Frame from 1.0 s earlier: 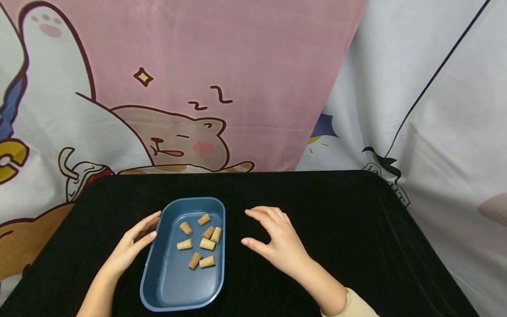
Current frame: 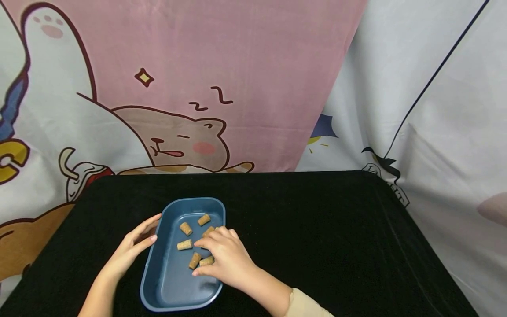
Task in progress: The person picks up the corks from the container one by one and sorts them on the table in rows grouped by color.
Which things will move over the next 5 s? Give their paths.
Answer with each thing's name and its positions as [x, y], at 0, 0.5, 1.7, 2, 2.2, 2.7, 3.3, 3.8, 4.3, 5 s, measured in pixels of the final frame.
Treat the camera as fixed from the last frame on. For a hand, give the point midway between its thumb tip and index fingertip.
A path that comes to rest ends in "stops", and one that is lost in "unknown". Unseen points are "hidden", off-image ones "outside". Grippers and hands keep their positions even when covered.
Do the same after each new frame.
brown cork: [195, 261] [195, 261] [197, 263] [196, 263] [196, 264] [197, 262] [197, 259] [195, 253] [213, 231] [243, 212]
right hand: [198, 261] [195, 262] [198, 265] [198, 265] [197, 265] [196, 269] [196, 264] [197, 257] [215, 234] [248, 213]

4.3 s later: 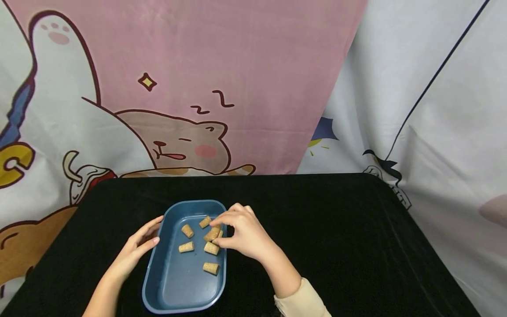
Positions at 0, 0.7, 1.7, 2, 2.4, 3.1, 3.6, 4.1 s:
brown cork: [215, 232] [245, 214] [250, 221] stops
right hand: [217, 235] [249, 215] [254, 222] [254, 220] [249, 215] [221, 222] [210, 227] [209, 237]

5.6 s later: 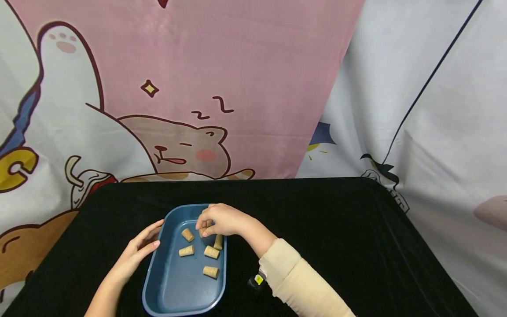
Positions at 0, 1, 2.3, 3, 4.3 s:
brown cork: [204, 232] [227, 216] [260, 218] [260, 223] [260, 224]
right hand: [205, 234] [230, 216] [265, 214] [265, 220] [263, 214]

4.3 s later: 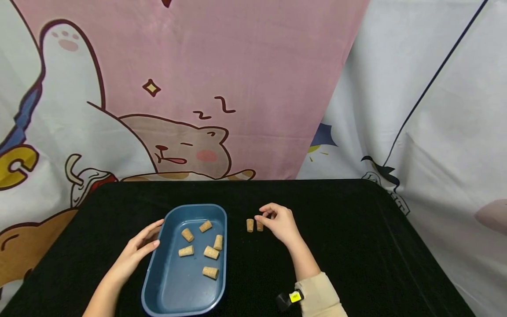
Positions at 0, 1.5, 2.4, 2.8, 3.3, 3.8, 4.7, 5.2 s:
brown cork: [187, 235] [187, 235] [187, 235] [187, 235] [187, 236] [185, 233] [191, 227] [214, 224]
right hand: [264, 215] [201, 226] [190, 233] [189, 236] [188, 237] [186, 233] [194, 228] [218, 226]

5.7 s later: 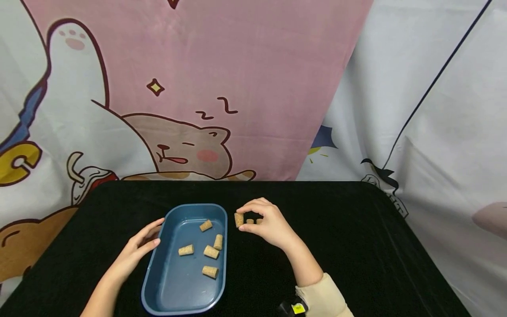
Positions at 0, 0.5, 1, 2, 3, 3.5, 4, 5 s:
brown cork: [239, 219] [258, 220] [269, 222] stops
right hand: [243, 222] [263, 221] [274, 223] [275, 226] [259, 217] [233, 215] [215, 217] [211, 221]

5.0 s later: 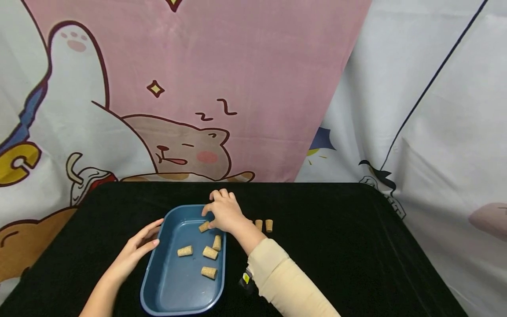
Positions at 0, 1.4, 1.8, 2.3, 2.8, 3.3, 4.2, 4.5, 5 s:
brown cork: [204, 226] [201, 222] [199, 219] [201, 213] [210, 211] [229, 207] [274, 210] [280, 214] [283, 220]
right hand: [210, 222] [208, 223] [207, 220] [208, 214] [217, 212] [237, 208] [281, 206] [287, 211] [289, 217]

